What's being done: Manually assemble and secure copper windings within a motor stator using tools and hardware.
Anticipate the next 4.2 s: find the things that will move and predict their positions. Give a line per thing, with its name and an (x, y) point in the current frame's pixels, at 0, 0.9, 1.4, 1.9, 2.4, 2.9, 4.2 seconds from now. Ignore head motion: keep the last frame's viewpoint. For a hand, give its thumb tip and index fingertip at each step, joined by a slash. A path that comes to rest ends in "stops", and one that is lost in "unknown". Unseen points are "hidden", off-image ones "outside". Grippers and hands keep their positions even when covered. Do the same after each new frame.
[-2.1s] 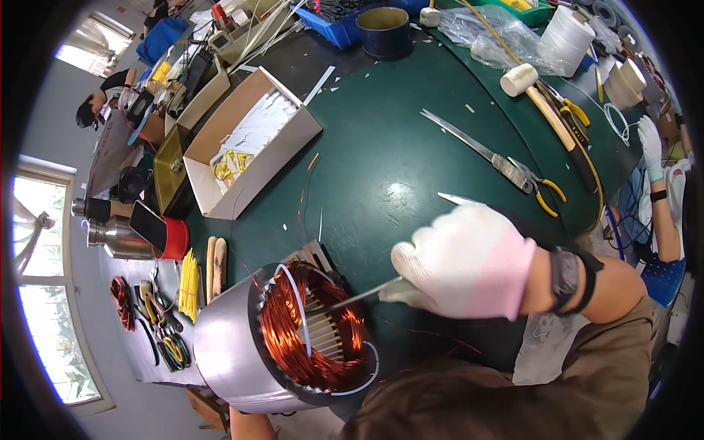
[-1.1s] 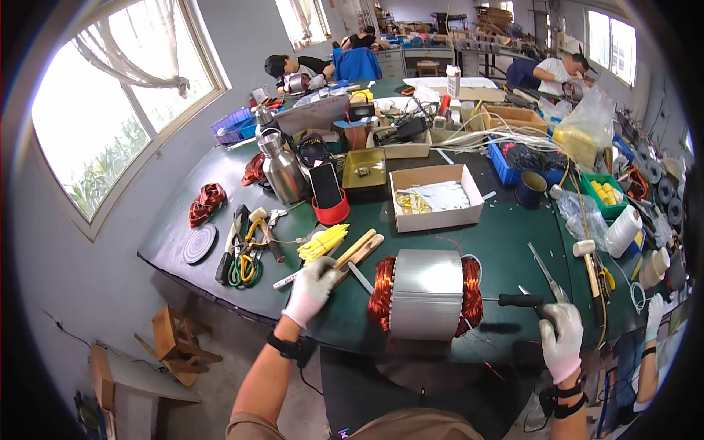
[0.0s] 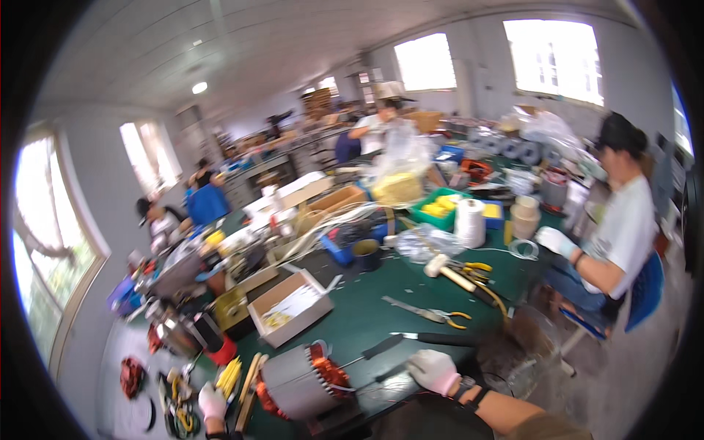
thin yellow slot wedge: hidden hidden (218, 404) (278, 399) (336, 417) (347, 423) (350, 435)
left hand: (218, 390)/(215, 391) (221, 397)/(220, 398) (210, 411)/(211, 413) (255, 415)/(255, 413) (306, 429)/(306, 428) (315, 433)/(315, 431) outside/(337, 436)
right hand: (409, 367)/(411, 364) (416, 364)/(419, 363) (415, 364)/(419, 363) (417, 363)/(420, 362) (405, 405)/(410, 394) (382, 414)/(378, 411) (369, 433)/(368, 431)

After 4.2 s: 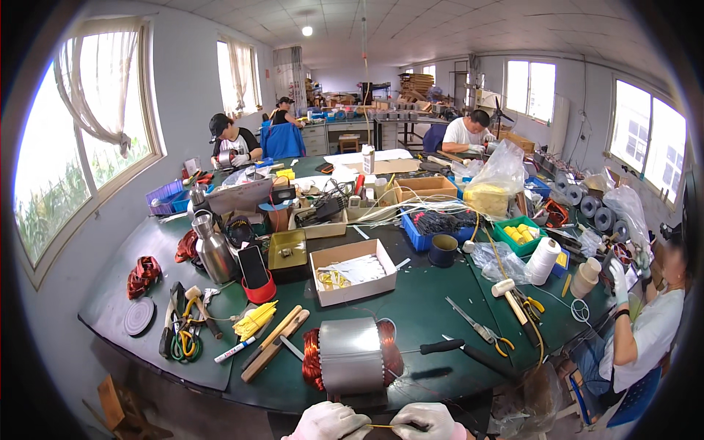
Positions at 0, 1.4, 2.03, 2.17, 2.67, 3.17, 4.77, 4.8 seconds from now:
motor stator with copper windings: (351, 354) (351, 354) (351, 354) (351, 354) (391, 350) (414, 349) (357, 355) (357, 355)
thin yellow slot wedge: (380, 426) (382, 433) (359, 432) (352, 429) (304, 358) (314, 347) hidden hidden
left hand: (368, 430)/(368, 424) (371, 435)/(368, 431) (351, 433)/(345, 430) (345, 432)/(339, 429) (304, 366)/(297, 368) (316, 354)/(309, 355) (307, 353)/(301, 357) (306, 355)/(299, 358)
right hand: (396, 429)/(397, 426) (393, 437)/(393, 436) (374, 436)/(374, 435) (369, 435)/(370, 434) (436, 352)/(430, 343) (452, 351)/(448, 332) (413, 351)/(431, 349) (413, 353)/(434, 350)

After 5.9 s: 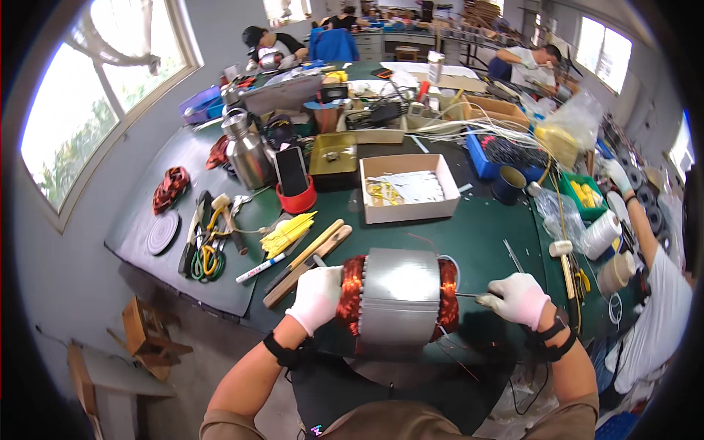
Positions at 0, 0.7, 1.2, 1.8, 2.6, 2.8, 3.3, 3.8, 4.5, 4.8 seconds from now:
motor stator with copper windings: (399, 297) (399, 297) (384, 295) (364, 286) (404, 288) (401, 292) (401, 292) (384, 286) (362, 291) (418, 291)
black-handled metal rod tool: (473, 296) (480, 258) hidden hidden hidden hidden (541, 270) stops
flat gray metal strip: (319, 261) (331, 272) (341, 282) (345, 277) (330, 283) (309, 274) stops
left hand: (340, 282)/(341, 283) (329, 294)/(327, 293) (342, 293)/(342, 285) (350, 288)/(353, 286) (335, 289)/(331, 287) (324, 297)/(329, 281) (317, 298)/(318, 277) (299, 297)/(299, 276) (284, 299)/(282, 282) (334, 339)/(329, 329)
right hand: (478, 301)/(496, 301) (501, 282)/(495, 267) (462, 242)/(455, 238) (468, 245)/(467, 249) (514, 277)/(513, 263) (507, 309)/(512, 288) (509, 315)/(514, 313) (504, 314)/(509, 316) (500, 319)/(508, 318) (527, 308)/(530, 304)

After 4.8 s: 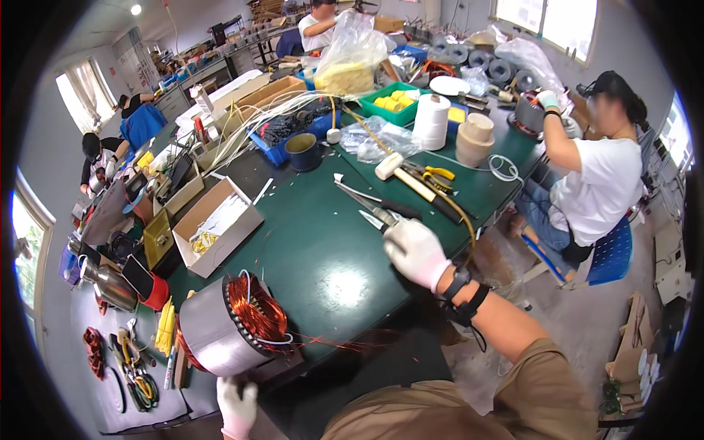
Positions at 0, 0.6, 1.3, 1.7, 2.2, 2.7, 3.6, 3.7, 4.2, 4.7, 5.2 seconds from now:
motor stator with copper windings: (231, 324) (231, 324) (231, 324) (231, 324) (231, 324) (231, 324) (244, 289) (233, 291) (217, 293) stops
metal roller stand: (280, 365) (280, 365) (280, 365) (280, 365) (280, 365) (280, 365) (299, 321) (289, 325) (244, 337) stops
worn flat wooden stick: (180, 363) (180, 363) (204, 395) (220, 392) (217, 384) (214, 373) (362, 302) (365, 299) (326, 308) (322, 315) (319, 305)
white mallet with wooden handle: (406, 177) (416, 171) (402, 239) (472, 439) (276, 346) (290, 354) (452, 243) (458, 241) (395, 252) (323, 302) (304, 250)
left hand: (252, 384)/(243, 378) (279, 361)/(265, 361) (228, 412)/(214, 399) (247, 407)/(234, 405) (241, 393)/(223, 393) (235, 393)/(216, 396) (306, 339)/(292, 318) (295, 343)/(281, 321) (380, 317)/(379, 305) (389, 320)/(382, 319) (382, 305)/(376, 307)
right hand: (388, 246)/(389, 240) (443, 192)/(450, 182) (424, 304)/(421, 303) (342, 410)/(355, 389) (335, 379)/(344, 369) (335, 381)/(345, 371) (431, 318)/(425, 307) (436, 313)/(429, 303) (400, 316)/(399, 298) (401, 271)/(400, 260) (371, 252)/(372, 236)

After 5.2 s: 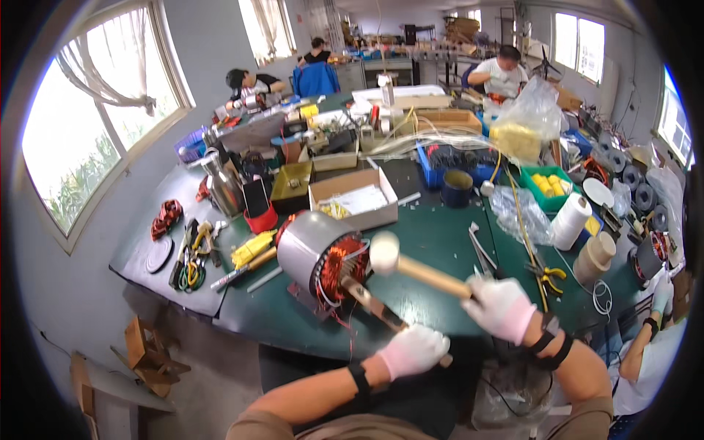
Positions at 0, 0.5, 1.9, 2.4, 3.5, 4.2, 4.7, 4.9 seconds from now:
metal roller stand: (311, 300) (311, 300) (311, 300) (311, 300) (311, 300) (311, 300) (331, 299) (336, 303)
worn flat wooden stick: (391, 317) (389, 310) (450, 293) (450, 293) (450, 293) (450, 293) (450, 293) (449, 268)
white mallet with wooden handle: (412, 267) (428, 243) (481, 251) stops
left hand: (436, 349)/(431, 348) (438, 345)/(431, 341) (332, 297)/(355, 294) (363, 293)/(375, 291) (285, 305)/(282, 294) (283, 305)/(280, 297) (323, 320)/(322, 295) (332, 320)/(326, 299)
right hand: (463, 302)/(471, 290) (466, 303)/(473, 291) (356, 221)/(351, 234) (369, 307)/(374, 305) (392, 312)/(394, 309) (358, 278)/(357, 272) (372, 281)/(378, 266) (432, 308)/(436, 295)

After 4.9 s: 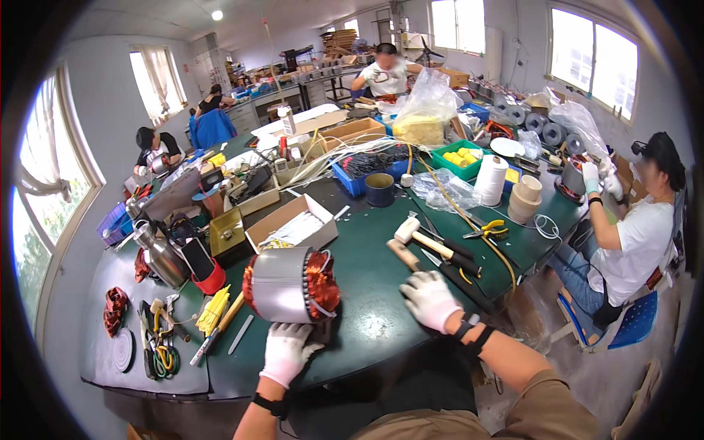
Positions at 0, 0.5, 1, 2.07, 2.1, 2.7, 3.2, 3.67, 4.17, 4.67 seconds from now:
motor stator with copper windings: (289, 285) (303, 277) (303, 277) (303, 277) (303, 277) (303, 277) (303, 277) (302, 275) (391, 287) (412, 300)
metal roller stand: (317, 331) (322, 310) (322, 310) (322, 310) (322, 310) (322, 310) (322, 310) (322, 310) (322, 310) (333, 322)
worn flat wooden stick: (407, 258) (434, 248) stops
open cardboard box of insulation strips: (292, 225) (292, 225) (292, 225) (292, 225) (292, 225) (300, 235) (314, 202) stops
left hand: (325, 344)/(311, 328) (312, 347)/(304, 335) (272, 369)/(265, 362) (299, 401)/(275, 389) (299, 400)/(276, 389) (304, 404)/(279, 392) (273, 349)/(272, 354) (269, 292)/(275, 306) (358, 290)/(364, 307) (347, 337)/(340, 322)
right hand: (408, 298)/(406, 286) (421, 304)/(427, 303) (427, 322)/(434, 320) (423, 325)/(429, 323) (423, 324)/(429, 322) (347, 244)/(344, 244) (360, 259)/(365, 260) (329, 275)/(337, 295) (414, 269)/(421, 291) (438, 270)/(438, 287)

